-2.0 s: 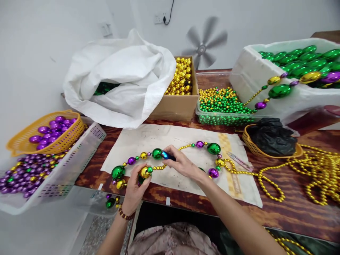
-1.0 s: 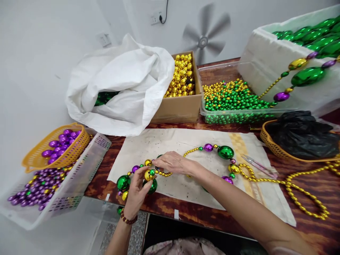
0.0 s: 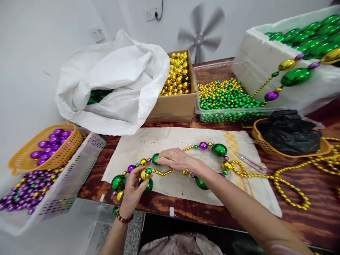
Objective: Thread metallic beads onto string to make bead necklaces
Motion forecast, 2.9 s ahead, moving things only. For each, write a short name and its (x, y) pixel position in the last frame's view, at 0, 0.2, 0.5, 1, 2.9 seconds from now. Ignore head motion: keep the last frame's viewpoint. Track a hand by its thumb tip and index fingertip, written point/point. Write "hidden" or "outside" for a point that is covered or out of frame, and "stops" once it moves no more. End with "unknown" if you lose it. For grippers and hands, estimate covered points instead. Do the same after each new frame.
green, purple and gold bead necklace: (156, 163) (158, 164) (157, 166) (164, 166) hidden
blue lighter: hidden hidden (198, 146) (233, 141) (239, 144)
right hand: (155, 161)/(162, 167) (165, 159)/(171, 166) (199, 149)/(196, 146) (234, 143)/(232, 141) unknown

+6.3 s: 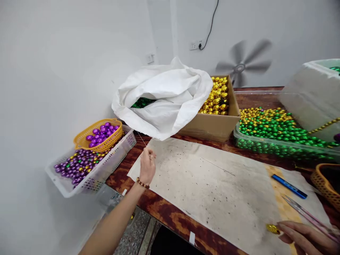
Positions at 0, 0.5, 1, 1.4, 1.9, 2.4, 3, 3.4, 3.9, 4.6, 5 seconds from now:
thin white thread: (142, 140) (162, 155) (209, 180) (267, 210) (277, 214) (267, 206) (269, 212) (270, 215) (275, 219) (312, 243) (321, 245)
left hand: (152, 152)/(153, 154) outside unknown

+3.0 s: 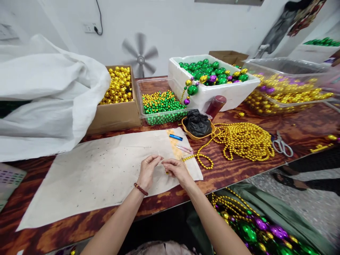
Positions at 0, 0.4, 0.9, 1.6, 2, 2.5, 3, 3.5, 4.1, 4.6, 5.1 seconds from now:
thin white thread: (161, 161) (163, 162) (165, 163) (175, 164) (178, 162) (173, 160) (172, 162) (171, 162) (172, 162) (171, 164) (175, 162)
left hand: (162, 159)/(162, 160) (165, 161)/(164, 162) (167, 161)/(166, 163) (177, 165)/(173, 169) (178, 163)/(176, 163) (175, 163)/(175, 163) (172, 161)/(171, 165) stops
right hand: (163, 164)/(163, 165) (164, 164)/(163, 168) (167, 166)/(165, 168) (178, 167)/(177, 170) (183, 161)/(181, 158) (176, 164)/(169, 159) (174, 164)/(171, 163) (174, 161)/(171, 163) (173, 162)/(169, 163) (173, 164)/(172, 166) (178, 158)/(178, 163)

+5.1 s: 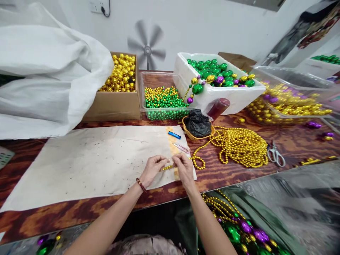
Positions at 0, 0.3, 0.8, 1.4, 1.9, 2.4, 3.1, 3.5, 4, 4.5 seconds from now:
long gold bead strand: (229, 146) (232, 146) (232, 148) (237, 150) (239, 150) (231, 153) (156, 188) (143, 198) (153, 175) (176, 155)
thin white thread: (171, 159) (173, 158) (175, 155) (164, 150) (162, 156) (116, 147) hidden hidden hidden (8, 230)
left hand: (169, 160)/(168, 164) (169, 161)/(168, 165) (174, 157)/(175, 160) (166, 150)/(165, 157) (163, 156)/(159, 164) (119, 144)/(105, 151) (11, 212)/outside (0, 236)/outside outside outside
right hand: (174, 156)/(174, 160) (179, 152)/(178, 157) (178, 152)/(178, 158) (162, 162)/(160, 159) (162, 160)/(161, 161) (191, 162)/(190, 164) (128, 203)/(124, 202) (115, 212)/(118, 211) (115, 213)/(116, 210) (119, 213)/(120, 213)

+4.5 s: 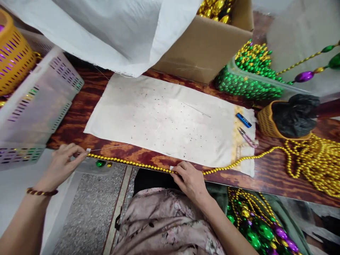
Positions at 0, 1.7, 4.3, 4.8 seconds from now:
long gold bead strand: (290, 152) outside outside outside
short string of gold beads: hidden hidden (157, 136) (121, 125)
thin white thread: (95, 150) (118, 144) (182, 165) (246, 127)
left hand: (86, 152)/(84, 158) (115, 129)/(115, 129) (219, 186)/(207, 187) (134, 113)/(129, 116)
right hand: (173, 172)/(172, 172) (199, 154)/(195, 153) unknown

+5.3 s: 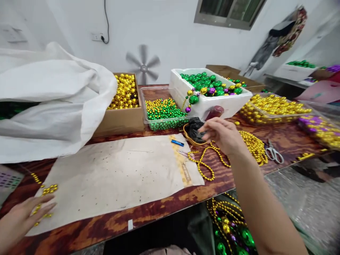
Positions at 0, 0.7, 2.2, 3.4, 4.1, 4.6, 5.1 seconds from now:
thin white thread: (127, 161) (155, 148) (125, 156) (118, 169) hidden hidden hidden
pink thread snips: (186, 154) hidden (170, 150) (124, 179) (152, 164) (174, 149) (172, 149)
left hand: (54, 202)/(54, 202) (146, 153)/(145, 157) (126, 157)/(126, 160) (117, 161)/(118, 164) outside unknown
right hand: (205, 122)/(206, 126) (169, 143)/(168, 147) (169, 151)/(167, 148) (129, 182)/(130, 182) (155, 166)/(155, 166) (174, 150)/(175, 148) (165, 149)/(165, 149)

